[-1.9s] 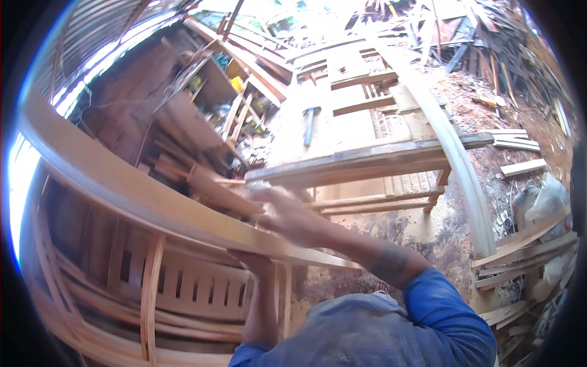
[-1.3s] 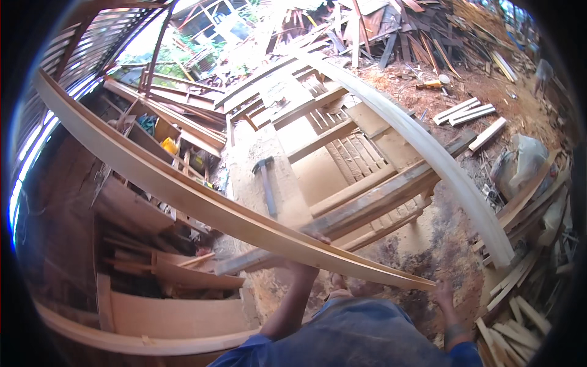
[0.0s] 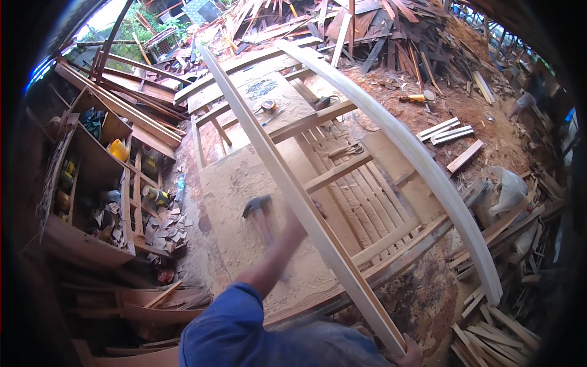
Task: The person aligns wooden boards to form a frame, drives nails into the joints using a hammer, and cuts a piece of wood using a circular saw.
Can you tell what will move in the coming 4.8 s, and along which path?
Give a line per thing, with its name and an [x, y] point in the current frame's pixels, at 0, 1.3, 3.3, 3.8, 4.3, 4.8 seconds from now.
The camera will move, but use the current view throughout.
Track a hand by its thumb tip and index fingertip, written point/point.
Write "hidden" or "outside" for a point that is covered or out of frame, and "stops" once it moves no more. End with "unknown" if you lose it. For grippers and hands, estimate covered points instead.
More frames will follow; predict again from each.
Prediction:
long rebated wooden board: [298, 202] [372, 191] [283, 140] [283, 140] [208, 96] [207, 96]
left hand: [295, 195]/[311, 203] outside [153, 219]/[154, 224] [150, 147]/[150, 150] [152, 121]/[152, 124] [192, 84]/[192, 85]
right hand: [390, 358]/[405, 335] [394, 310]/[384, 328] [161, 153]/[166, 152] [191, 89]/[197, 84] [203, 81]/[210, 74] [209, 76]/[211, 76]

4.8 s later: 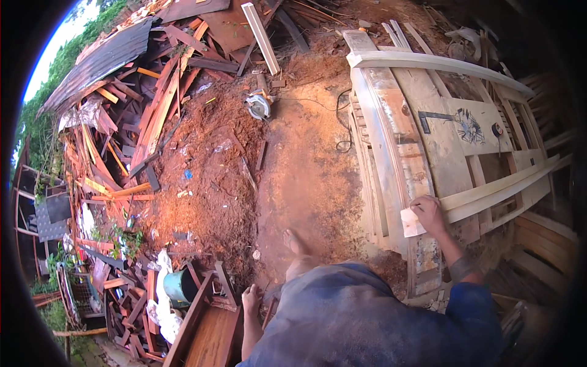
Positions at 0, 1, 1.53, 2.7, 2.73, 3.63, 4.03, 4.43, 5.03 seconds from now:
long rebated wooden board: [500, 189] [498, 119] [498, 119] [498, 119] [498, 119] [498, 119] [498, 119] [510, 185] [518, 217]
long pale rebated wooden board: [459, 66] [414, 37] [427, 35] [426, 32] [423, 27] [467, 69] stops
short rebated wooden board: [261, 39] [261, 39] [261, 39] [282, 32] [286, 31] [346, 77] [392, 103] [377, 112] [411, 91]
left hand: [257, 290]/[259, 290] [235, 143]/[237, 150] [258, 69]/[257, 72] [284, 22]/[284, 21] [287, 23]/[287, 22] outside/[344, 2] [364, 29]/[364, 38] [359, 26]/[353, 25] [469, 162]/[474, 160]
right hand: [413, 207]/[413, 204] [363, 70]/[371, 64] [380, 87]/[382, 81] [352, 66]/[360, 68] [345, 61]/[353, 61] [329, 106]/[359, 90] [387, 103]/[412, 91] [452, 200]/[471, 214] [422, 267]/[450, 274]

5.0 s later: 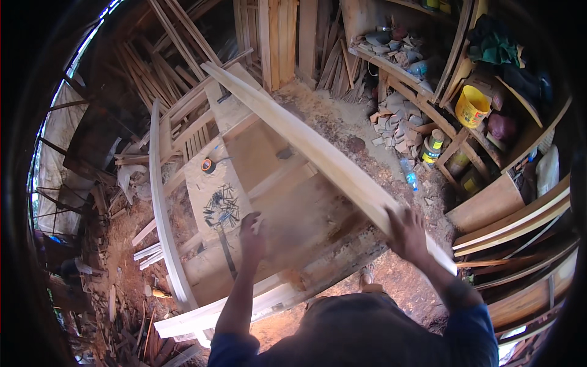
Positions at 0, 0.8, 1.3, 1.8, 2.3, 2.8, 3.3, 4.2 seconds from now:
long rebated wooden board: [298, 136] [307, 141] [325, 152] [309, 145] [292, 131] [273, 131] [261, 125] [239, 105]
left hand: [265, 222]/[259, 214] [323, 156]/[301, 157] [303, 158]/[286, 156] [306, 228]/[301, 218] [340, 197]/[316, 193] [336, 197]/[314, 193] [327, 204]/[303, 211] [329, 206]/[296, 221]
right hand: [392, 240]/[390, 207] [416, 271]/[427, 273] [400, 280]/[411, 249] [358, 237]/[366, 212] [414, 197]/[412, 184] [462, 174]/[459, 171] [401, 130]/[399, 129] [236, 100]/[235, 105]

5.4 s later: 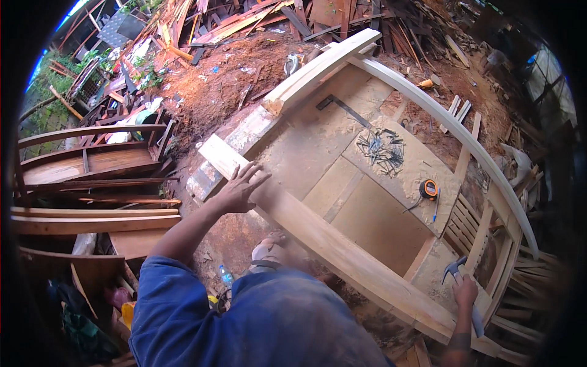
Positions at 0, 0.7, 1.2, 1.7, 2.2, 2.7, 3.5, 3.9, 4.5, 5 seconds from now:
long rebated wooden board: [339, 254] [331, 244] [339, 249] [379, 250] stops
long pale rebated wooden board: [463, 136] [463, 136] [463, 136] [463, 136] [463, 136] [463, 136] [456, 150] [457, 146] stops
short rebated wooden board: [319, 69] [319, 69] [319, 69] [319, 69] [319, 69] [339, 70] [320, 131] [325, 110] [335, 117] [335, 117]
claw hammer: [461, 286] [263, 282] [182, 261] [215, 141] [293, 129] [293, 100] stops
left hand: [253, 204]/[270, 173] [214, 166]/[233, 141] [216, 166]/[234, 137] [198, 97]/[205, 93] [229, 84]/[233, 84] [311, 51]/[316, 54] [355, 81]/[374, 69] [360, 75]/[377, 70] [378, 70]/[386, 67] [358, 72]/[376, 70]
right hand: [457, 287]/[463, 282] [269, 280]/[270, 284] [195, 263]/[197, 264] [243, 152]/[242, 157] [312, 141]/[318, 149] [335, 63]/[342, 81] [303, 109]/[290, 125] [329, 97]/[335, 106] [347, 74]/[352, 80] [402, 80]/[408, 99]

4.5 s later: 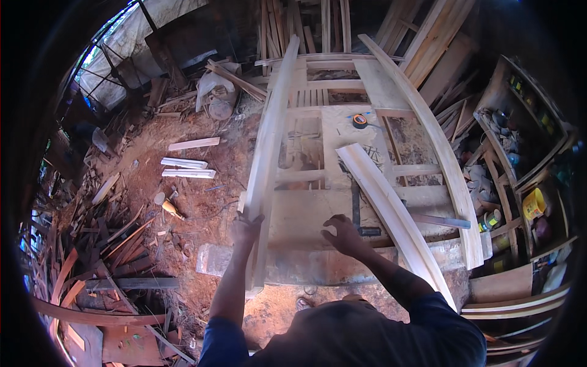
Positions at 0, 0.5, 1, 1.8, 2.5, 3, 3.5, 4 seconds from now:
long pale rebated wooden board: [271, 124] [280, 118] [298, 129] [285, 124] [279, 129] stops
short rebated wooden board: [394, 213] [394, 213] [394, 213] [394, 213] [389, 210] [387, 247] [394, 239] [351, 241]
claw hammer: [436, 220] [436, 220] [436, 220] [436, 220] [436, 220] [436, 220] [430, 213] [416, 182]
left hand: [263, 220]/[243, 217] [281, 242]/[262, 224] [304, 267]/[276, 248] [282, 234]/[266, 219] [267, 233]/[253, 214] [342, 265]/[351, 225] [350, 262]/[356, 223] [343, 257]/[347, 220]
right hand: [324, 234]/[326, 225] [270, 181]/[287, 169] [280, 185]/[302, 164] [283, 165]/[286, 149] [397, 248]/[413, 214] [386, 256]/[374, 233] [409, 220]/[406, 212] [413, 188]/[412, 180]

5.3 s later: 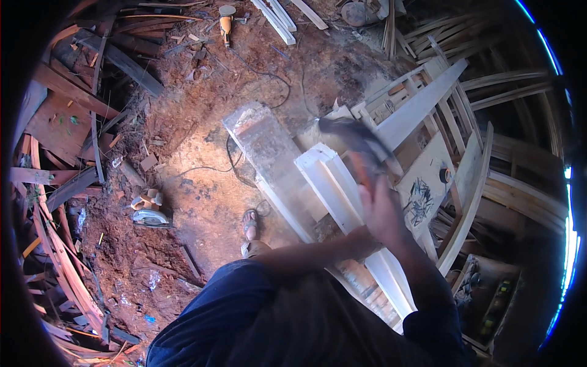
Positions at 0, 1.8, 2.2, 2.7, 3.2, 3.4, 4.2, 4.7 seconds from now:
short rebated wooden board: [360, 229] [401, 254] [410, 252] stops
claw hammer: [365, 170] [408, 349] [405, 349] [393, 346] [390, 350] [389, 349] [393, 353] [377, 361]
small bunch of nails: hidden hidden hidden [437, 211] [437, 211] [440, 211] [463, 252] [432, 350]
left hand: [388, 259]/[395, 238] [397, 243]/[400, 237] [418, 233]/[408, 220] [418, 198]/[413, 189] [419, 185]/[415, 175] [418, 182]/[413, 179] [441, 195]/[441, 200] [411, 313]/[408, 316]
right hand: [364, 186]/[372, 182] [387, 346]/[384, 344] [394, 350]/[388, 352] [388, 346]/[384, 348] [388, 350]/[383, 351] [388, 349]/[382, 350] [389, 353]/[384, 354] [369, 363]/[365, 365]

